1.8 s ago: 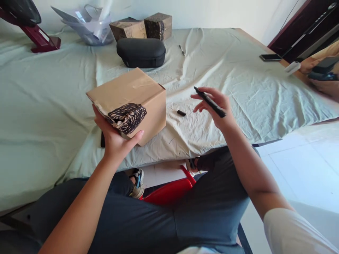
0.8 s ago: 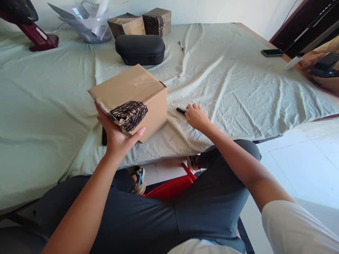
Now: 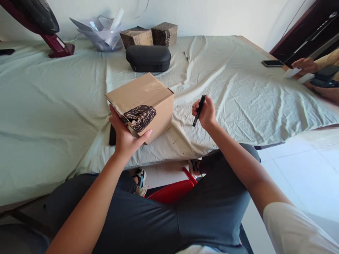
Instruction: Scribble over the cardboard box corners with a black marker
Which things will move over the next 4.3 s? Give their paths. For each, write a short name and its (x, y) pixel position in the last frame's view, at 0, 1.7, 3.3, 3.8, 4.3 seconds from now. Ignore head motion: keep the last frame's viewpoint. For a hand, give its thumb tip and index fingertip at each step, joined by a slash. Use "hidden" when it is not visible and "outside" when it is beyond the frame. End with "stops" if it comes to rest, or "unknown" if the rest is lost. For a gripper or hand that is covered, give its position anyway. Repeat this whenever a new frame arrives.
cardboard box with scribbled corner: (141, 107) (159, 115) (150, 118) (151, 112) (152, 126)
black marker cap: (203, 99) hidden (190, 115) stops
left hand: (151, 131)/(113, 104) (146, 133)/(145, 136) (133, 130)/(135, 126) (147, 142)/(143, 134) (125, 140)/(138, 127)
right hand: (205, 91)/(199, 106) (177, 127)/(182, 94) unknown

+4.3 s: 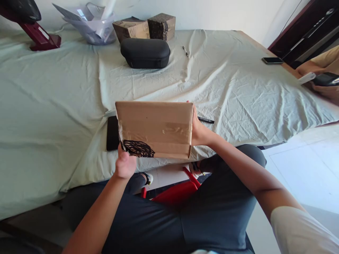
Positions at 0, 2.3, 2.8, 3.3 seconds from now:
cardboard box with scribbled corner: (155, 129) (156, 115) stops
left hand: (126, 147)/(138, 131) (159, 147)/(152, 135) (158, 147)/(152, 137) (156, 148)/(150, 138)
right hand: (176, 150)/(178, 100) (173, 144)/(166, 115) (194, 109)/(190, 110) (195, 112)/(191, 108)

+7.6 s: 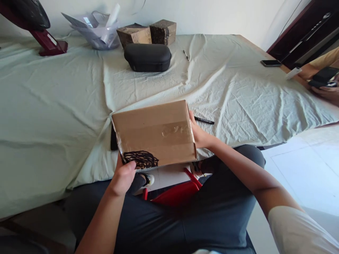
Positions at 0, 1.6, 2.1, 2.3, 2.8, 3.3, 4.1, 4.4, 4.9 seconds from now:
cardboard box with scribbled corner: (155, 134) hidden hidden hidden (154, 125) (163, 138) stops
black marker: (203, 120) (193, 112) (194, 117) (200, 119) (207, 112) (213, 141) (202, 139) (200, 140) (196, 139)
black marker cap: (197, 118) (189, 110) (192, 117) stops
right hand: (180, 153)/(172, 111) (189, 112)/(187, 111) (187, 119)/(189, 112) (201, 122)/(194, 109) (201, 109)/(198, 105) (189, 138)/(180, 127) (166, 135)/(168, 129) (178, 132)/(177, 131) (178, 131)/(175, 131)

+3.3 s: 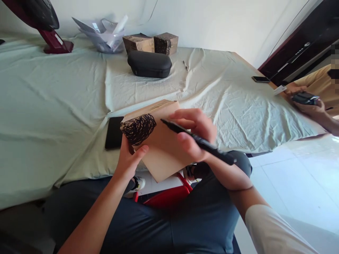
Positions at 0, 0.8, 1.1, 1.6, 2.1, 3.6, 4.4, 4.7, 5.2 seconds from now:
cardboard box with scribbled corner: (158, 140) (158, 140) (158, 140) (158, 139) (157, 139) (144, 130) (142, 128) stops
black marker: (198, 141) (191, 142) (188, 140) (185, 139) (190, 136) (191, 124) (185, 118) (187, 114) (199, 115)
black marker cap: (183, 121) (183, 121) (183, 121) (183, 121) (183, 121) (183, 121) (178, 115) (181, 111) (207, 105)
left hand: (148, 146)/(138, 128) (153, 149)/(142, 130) (154, 149)/(143, 131) (153, 148)/(143, 133) (152, 147)/(143, 131) (140, 142)/(127, 125) (136, 138)/(122, 123) stops
right hand: (178, 137)/(171, 127) (160, 136)/(163, 131) (170, 134)/(170, 132) (170, 132)/(168, 132) (174, 134)/(172, 133) (192, 127)/(191, 126) (183, 118)/(180, 119) (185, 114)/(184, 117) (204, 107)/(198, 111)

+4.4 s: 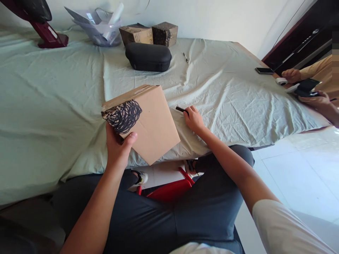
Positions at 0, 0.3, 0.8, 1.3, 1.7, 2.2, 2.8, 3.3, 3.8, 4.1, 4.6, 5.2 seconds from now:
cardboard box with scribbled corner: (142, 123) (142, 123) (141, 123) (142, 123) (141, 121) (141, 114) (153, 116) (158, 113) (154, 110) (152, 108) (151, 108) (155, 109)
black marker: (186, 111) (188, 108) (201, 108) (200, 111) (190, 117) (194, 119) stops
black marker cap: (180, 109) (182, 104) (210, 97) (204, 98) (185, 116) (185, 120) stops
black smartphone: hidden hidden hidden hidden hidden hidden (116, 128) (117, 123) (108, 128) (106, 131) (115, 132) (123, 130)
left hand: (137, 132)/(122, 118) (136, 131)/(121, 117) (136, 131)/(121, 117) (136, 133)/(121, 117) (143, 136)/(119, 114) (147, 144)/(105, 110) (127, 135)/(122, 117) (127, 122)/(110, 116) (110, 120)/(109, 117) (134, 139)/(96, 119) (139, 138)/(106, 119) (132, 131)/(120, 127)
right hand: (184, 112)/(181, 113) (187, 108)/(185, 111) (206, 100)/(199, 104) (203, 100)/(198, 107) (181, 116)/(190, 120) (176, 129)/(174, 109) (160, 144)/(157, 121) (163, 137)/(158, 118) unknown

